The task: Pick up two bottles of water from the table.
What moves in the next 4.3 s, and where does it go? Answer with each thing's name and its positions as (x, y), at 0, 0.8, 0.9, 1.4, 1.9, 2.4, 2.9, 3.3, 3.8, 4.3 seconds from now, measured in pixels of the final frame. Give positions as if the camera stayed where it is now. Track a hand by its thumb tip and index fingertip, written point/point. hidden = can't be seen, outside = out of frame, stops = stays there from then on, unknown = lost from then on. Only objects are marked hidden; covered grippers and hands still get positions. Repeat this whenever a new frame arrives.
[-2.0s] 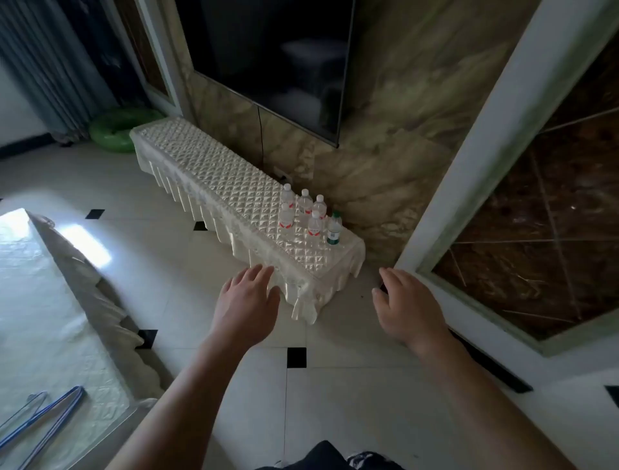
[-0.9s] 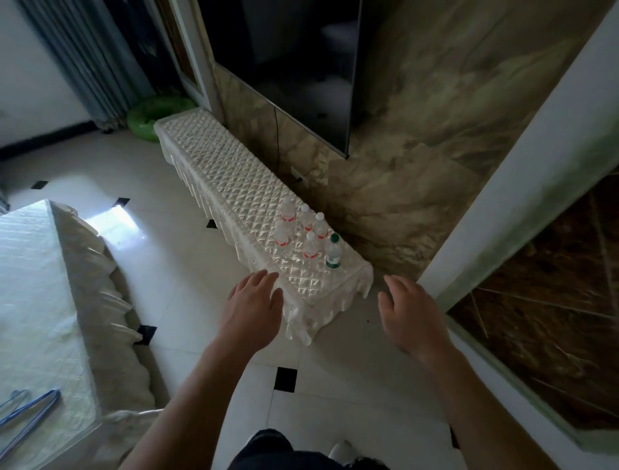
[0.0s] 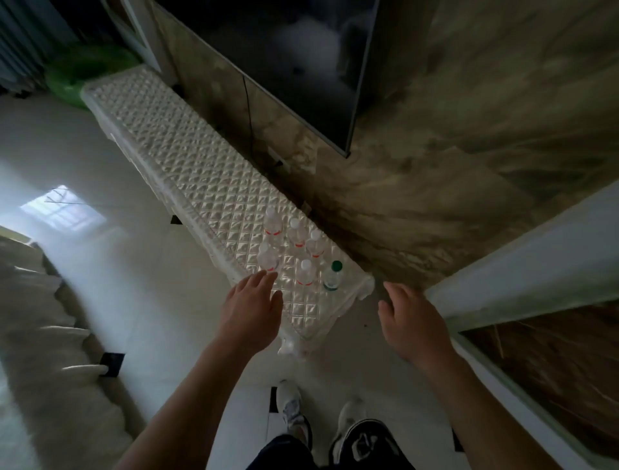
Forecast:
white-capped water bottle: (307, 273) (307, 273) (307, 273) (306, 274) (302, 272) (299, 244) (297, 215) (227, 224) (39, 224) outside
green-capped water bottle: (333, 276) (333, 276) (333, 276) (334, 276) (336, 271) (350, 242) (376, 211) (314, 214) (143, 210) (40, 161)
left hand: (280, 288)/(276, 267) (317, 282)/(294, 260) (319, 280)/(293, 259) (319, 275)/(297, 265) (315, 273)/(295, 261) (316, 248)/(292, 229) (322, 223)/(293, 199) (256, 236)/(215, 205) (55, 234)/(16, 201) outside
right hand: (382, 296)/(385, 277) (341, 283)/(351, 261) (336, 284)/(348, 261) (326, 284)/(335, 264) (328, 281)/(337, 261) (340, 252)/(352, 231) (365, 229)/(382, 195) (302, 238)/(316, 196) (116, 233)/(139, 189) (10, 180)/(34, 141)

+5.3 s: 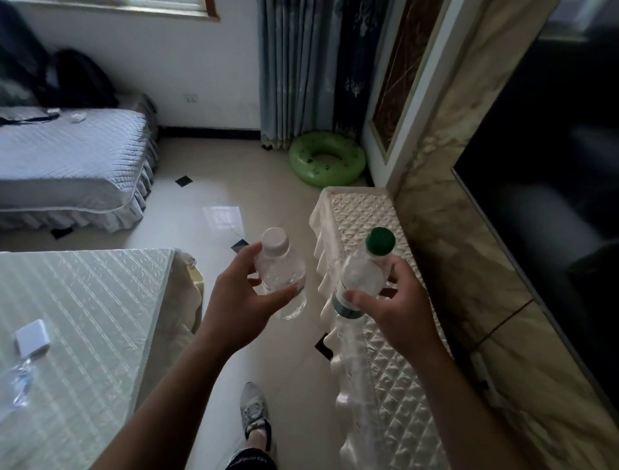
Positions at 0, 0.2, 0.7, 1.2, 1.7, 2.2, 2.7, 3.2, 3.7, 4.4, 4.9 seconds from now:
white-capped water bottle: (281, 273) (261, 215) (245, 129) (263, 79) (250, 54) (228, 27) (225, 13) (216, 5) (210, 16) (229, 91) (236, 122)
green-capped water bottle: (363, 274) (331, 219) (297, 137) (302, 79) (283, 55) (258, 33) (249, 18) (238, 9) (228, 19) (241, 94) (247, 126)
left hand: (303, 288)/(278, 248) (277, 225)/(259, 196) (257, 136)/(245, 117) (274, 84)/(260, 71) (259, 57)/(248, 48) (236, 30)/(227, 22) (232, 17)/(223, 9) (222, 7)/(215, 1) (213, 20)/(211, 13) (231, 95)/(229, 89) (238, 125)/(237, 119)
right hand: (345, 293)/(366, 262) (317, 234)/(335, 210) (287, 146)/(301, 131) (295, 84)/(303, 74) (278, 60)/(284, 52) (253, 38)/(259, 30) (245, 21)/(249, 15) (234, 11)/(239, 5) (224, 21)/(228, 16) (238, 96)/(241, 91) (243, 127)/(247, 122)

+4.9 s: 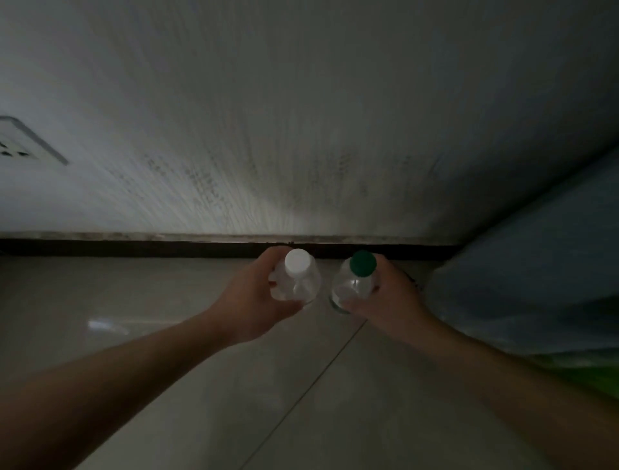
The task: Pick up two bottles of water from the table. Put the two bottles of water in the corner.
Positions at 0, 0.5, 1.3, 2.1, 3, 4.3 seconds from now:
white-capped water bottle: (297, 277) (301, 288) (305, 289) (306, 296) stops
green-capped water bottle: (354, 282) (354, 290) (353, 293) (354, 299) stops
left hand: (309, 303)/(300, 255) (307, 311)/(302, 268) (309, 315)/(305, 265) (315, 328)/(292, 227) unknown
right hand: (337, 303)/(353, 262) (340, 305)/(355, 277) (344, 311)/(354, 279) (410, 292)/(430, 203) unknown

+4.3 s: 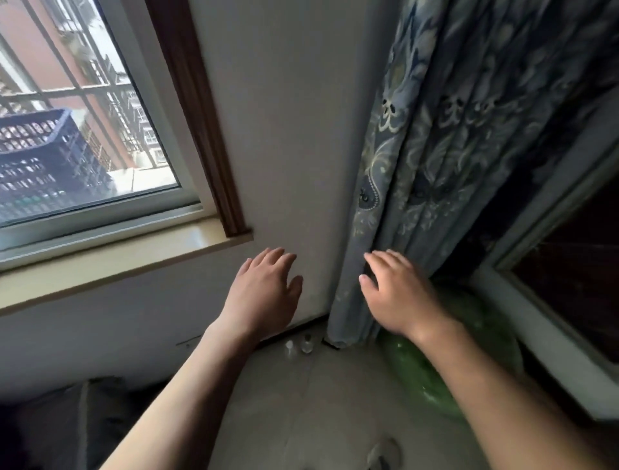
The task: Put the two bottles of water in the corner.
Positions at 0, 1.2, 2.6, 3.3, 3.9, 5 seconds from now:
left hand: (299, 274)/(293, 251) outside unknown
right hand: (360, 272)/(366, 252) outside unknown

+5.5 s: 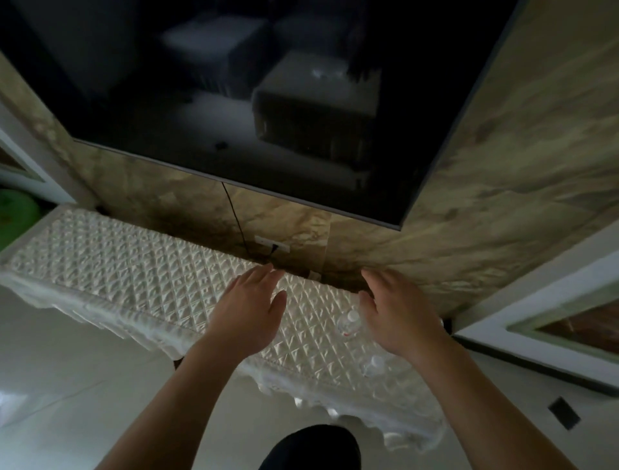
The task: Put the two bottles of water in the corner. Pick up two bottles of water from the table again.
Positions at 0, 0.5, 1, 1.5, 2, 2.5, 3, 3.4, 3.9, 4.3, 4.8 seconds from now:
white-capped water bottle: (375, 364) (375, 364) (375, 364) (375, 364) (375, 364) (375, 364) (368, 367) (366, 367) (372, 343) (394, 327) (441, 323)
white-capped water bottle: (407, 320) (407, 320) (407, 320) (407, 320) (407, 320) (407, 320) (404, 321) (405, 321) (424, 306) (462, 287) (518, 275)
left hand: (283, 289)/(282, 266) (340, 250)/(332, 231) (404, 279)/(385, 258) (449, 330)/(424, 307) (418, 350)/(385, 330) (402, 363)/(364, 347) (389, 360)/(362, 355) (387, 359)/(361, 355) (400, 340)/(371, 331) (430, 331)/(400, 313) (500, 329)/(461, 305)
right hand: (361, 287)/(362, 264) (418, 254)/(415, 241) (477, 262)/(462, 246) (496, 293)/(477, 277) (450, 308)/(441, 288) (416, 332)/(414, 303) (401, 334)/(401, 310) (403, 333)/(401, 314) (422, 320)/(422, 299) (461, 303)/(461, 278) (518, 292)/(510, 249)

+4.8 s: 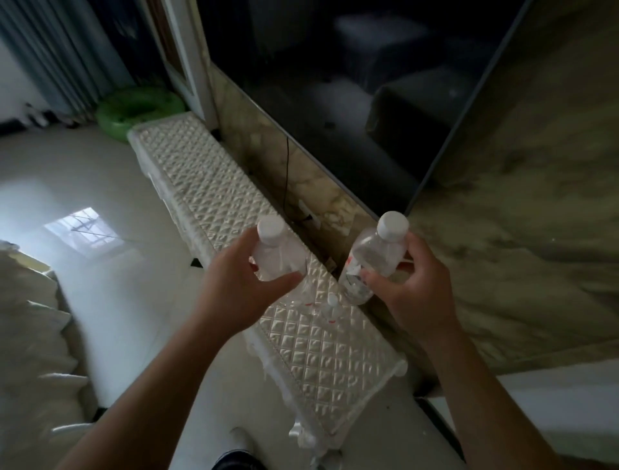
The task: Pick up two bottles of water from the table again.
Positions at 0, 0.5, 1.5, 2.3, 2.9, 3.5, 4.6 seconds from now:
white-capped water bottle: (280, 258) (112, 233) outside outside outside outside outside
white-capped water bottle: (373, 259) (254, 232) outside outside outside outside outside
left hand: (303, 276)/(282, 233) (164, 259)/(142, 209) outside outside outside outside outside
right hand: (362, 273)/(382, 232) (247, 250)/(265, 199) outside outside outside outside outside

